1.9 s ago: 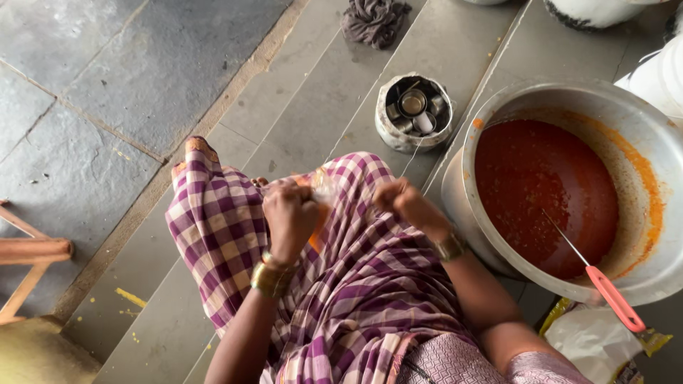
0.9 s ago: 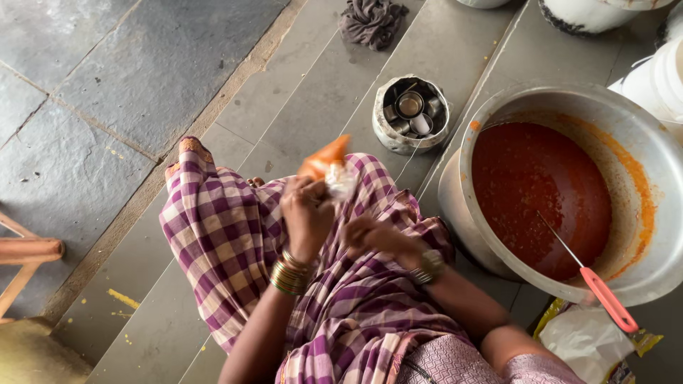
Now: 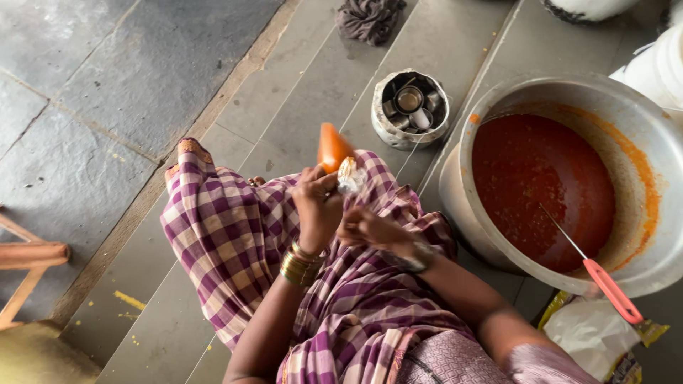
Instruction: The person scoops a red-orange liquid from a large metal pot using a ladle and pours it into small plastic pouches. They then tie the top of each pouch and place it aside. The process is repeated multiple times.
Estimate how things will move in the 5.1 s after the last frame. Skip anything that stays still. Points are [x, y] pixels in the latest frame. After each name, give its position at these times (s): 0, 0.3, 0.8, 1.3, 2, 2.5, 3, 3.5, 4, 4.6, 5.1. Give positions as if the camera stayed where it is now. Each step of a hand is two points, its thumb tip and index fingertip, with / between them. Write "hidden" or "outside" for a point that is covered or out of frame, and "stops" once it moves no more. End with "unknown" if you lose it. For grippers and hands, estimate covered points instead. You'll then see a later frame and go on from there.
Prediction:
plastic pouch of orange curry: [335, 154] [317, 178] [321, 159] [357, 167] [331, 187] [327, 162] [342, 172] [343, 258] [253, 212] [478, 272] [533, 357]
thin white thread: [403, 167] [407, 159] [399, 166] [401, 163] [405, 158] [393, 164] [393, 163] [404, 178] [410, 164] [453, 203] [490, 281]
left hand: [332, 190]/[339, 197] [314, 191]/[320, 193] [323, 193]/[327, 200] [342, 195]/[348, 191] [332, 195]/[336, 189] [337, 192]/[338, 191] [334, 198]/[336, 184] [339, 281]/[333, 276] [261, 234]/[260, 216] [462, 285]/[473, 280] [445, 308]/[463, 292]
right hand: [357, 226]/[355, 233] [369, 202]/[360, 204] [365, 223]/[363, 229] [350, 236]/[354, 236] [377, 204]/[368, 205] [363, 227]/[359, 230] [369, 207]/[369, 216] [391, 257]/[382, 254] [380, 224]/[378, 198] [486, 285]/[481, 280] [554, 379]/[546, 373]

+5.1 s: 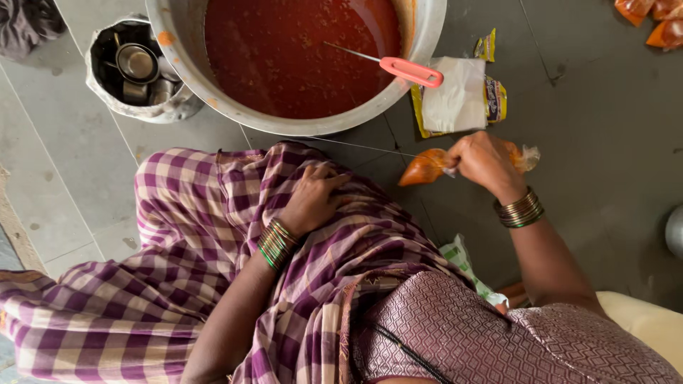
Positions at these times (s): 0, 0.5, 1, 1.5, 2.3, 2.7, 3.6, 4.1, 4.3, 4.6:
plastic pouch of orange curry: [429, 166] [474, 197] stops
clear plastic pouch: hidden [457, 91] [424, 136] [301, 195] [219, 177] [220, 173] [196, 170] [181, 175] [184, 169] [209, 163]
thin white thread: [357, 146] [319, 139] [270, 129] [206, 117] [195, 143] [192, 117] stops
left hand: [347, 201]/[348, 175] [344, 197]/[345, 177] [326, 189]/[328, 168] [276, 203]/[264, 184] [176, 203]/[184, 198] [122, 235]/[88, 218] [202, 198]/[155, 179] [183, 208]/[144, 188] [184, 204]/[157, 200] [203, 203]/[198, 193]
right hand: [455, 164]/[448, 166] [451, 123]/[463, 111] [418, 147]/[421, 130] [305, 175]/[294, 169] [237, 175]/[244, 171] [236, 182]/[248, 176] [197, 170]/[216, 155] [211, 172]/[204, 154] [220, 162]/[222, 141] [237, 166]/[229, 156]

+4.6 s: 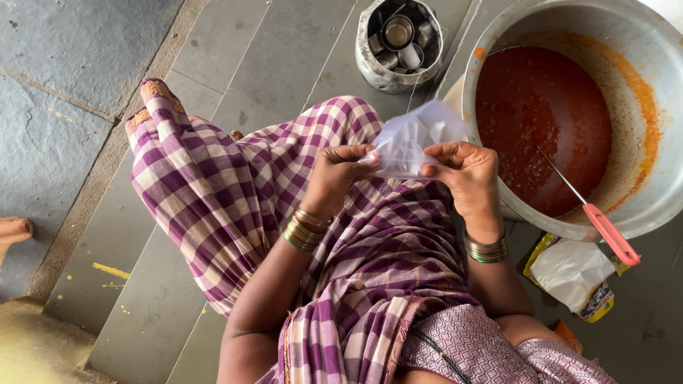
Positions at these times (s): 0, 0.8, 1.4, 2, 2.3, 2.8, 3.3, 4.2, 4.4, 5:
clear plastic pouch: [414, 142] [413, 134] [496, 197] [427, 143] [413, 140] [407, 135] [405, 131] [407, 128] [405, 130] [400, 130]
steel ladle with pink handle: [574, 191] [574, 191] [572, 177] [592, 145] [603, 114] [587, 166] [536, 159] [560, 149] [564, 147] [572, 141]
left hand: [371, 159]/[374, 150] [376, 156]/[391, 158] [439, 200]/[478, 181] [413, 135]/[409, 115] [400, 131]/[398, 115] [395, 128]/[390, 115] [385, 118]/[389, 112] [388, 115]/[390, 109] [387, 115]/[389, 109] [385, 118]/[385, 110]
right hand: [430, 161]/[433, 150] [457, 154]/[471, 148] [562, 180]/[593, 184] [601, 171]/[614, 166] [620, 142]/[620, 149] [555, 164]/[559, 171] [540, 179]/[543, 164] [572, 171]/[577, 168] [576, 169]/[582, 174] [586, 164]/[590, 183]

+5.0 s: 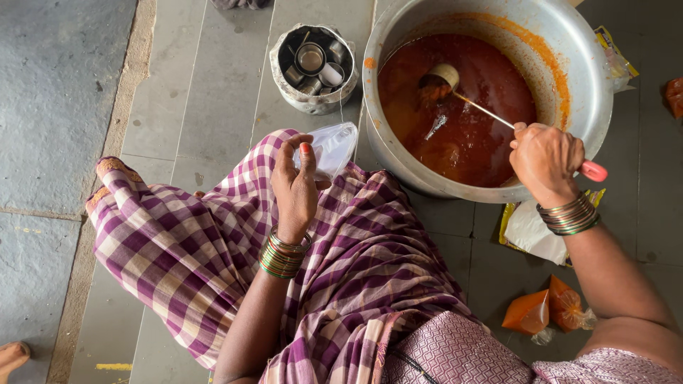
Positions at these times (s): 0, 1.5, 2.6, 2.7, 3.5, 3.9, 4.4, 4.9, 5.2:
clear plastic pouch: [328, 151] [357, 115] [444, 105] [442, 105] [431, 98] [427, 84] [423, 84] [425, 89] [426, 98]
steel ladle with pink handle: [495, 116] [508, 149] [573, 113] [573, 113] [533, 138] [533, 135] [502, 141] [552, 131] [570, 107]
left hand: [307, 145]/[310, 137] [348, 127]/[334, 103] [449, 117]/[430, 81] [448, 117]/[427, 81] [440, 112]/[415, 78] [433, 106]/[409, 66] [429, 105]/[404, 63] [433, 110]/[407, 70] [433, 118]/[410, 80]
right hand: [516, 133]/[526, 150] [530, 169]/[529, 158] [617, 154]/[621, 135] [613, 153]/[619, 136] [571, 174]/[568, 172] [548, 159]/[554, 156] [517, 159]/[525, 158] [586, 166]/[585, 150] [608, 147]/[614, 130]

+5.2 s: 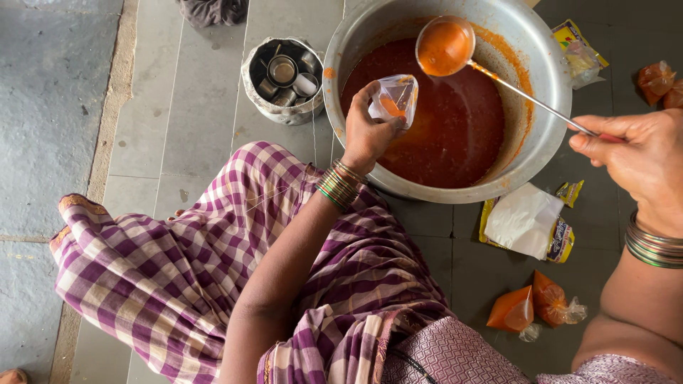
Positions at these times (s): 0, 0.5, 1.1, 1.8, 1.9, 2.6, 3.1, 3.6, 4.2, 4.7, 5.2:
clear plastic pouch: [394, 101] [396, 104] [406, 96] [342, 103] [307, 110] [215, 172] [224, 176] [215, 169] [219, 174] [221, 176] [220, 168]
steel ladle with pink handle: [534, 101] [525, 101] [517, 125] [456, 134] [462, 143] stops
left hand: [402, 120]/[377, 84] [404, 121]/[379, 84] [414, 119]/[389, 75] [337, 132]/[320, 71] [301, 141]/[282, 81] [207, 195]/[191, 156] [204, 191]/[198, 168] [180, 184]/[181, 171] [177, 192]/[179, 183] [183, 193]/[183, 186] [192, 181]/[186, 169]
right hand: [573, 139]/[578, 121] [561, 137]/[567, 131] [531, 151]/[538, 139] [453, 141]/[461, 128] [430, 130]/[430, 115] [226, 141]/[229, 145] [234, 145]/[234, 146] [229, 138]/[228, 137] [229, 145]/[230, 146] [228, 146]/[229, 149] [231, 138]/[232, 141]

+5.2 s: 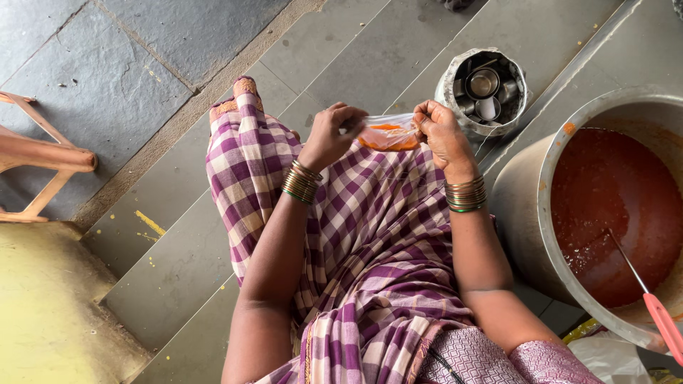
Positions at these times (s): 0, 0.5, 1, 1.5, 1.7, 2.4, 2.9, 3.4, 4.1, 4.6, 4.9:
clear plastic pouch: [388, 133] [390, 133] [383, 134] [383, 132] [383, 134] [390, 145] [393, 150] [391, 137] [369, 131] [375, 152] [396, 164]
thin white thread: [479, 149] [479, 149] [479, 149] [479, 149] [479, 149] [479, 149] hidden hidden hidden [430, 129] [470, 152]
left hand: [364, 129]/[366, 115] [371, 124]/[374, 121] [367, 121]/[367, 120] [366, 120]/[371, 114] [377, 118]/[377, 117] [392, 128]/[400, 106] [390, 137]/[392, 138] [383, 139]/[386, 146] [361, 134]/[353, 148] [375, 157]/[384, 151] [394, 168]/[404, 161]
right hand: [414, 114]/[413, 116] [418, 116]/[418, 116] [396, 121]/[399, 117] [406, 114]/[404, 114] [398, 114]/[395, 113] [397, 125]/[398, 120] [399, 122]/[391, 123] [399, 127]/[403, 115] [418, 141]/[419, 142] [438, 117]/[436, 117] [410, 142]/[411, 133]

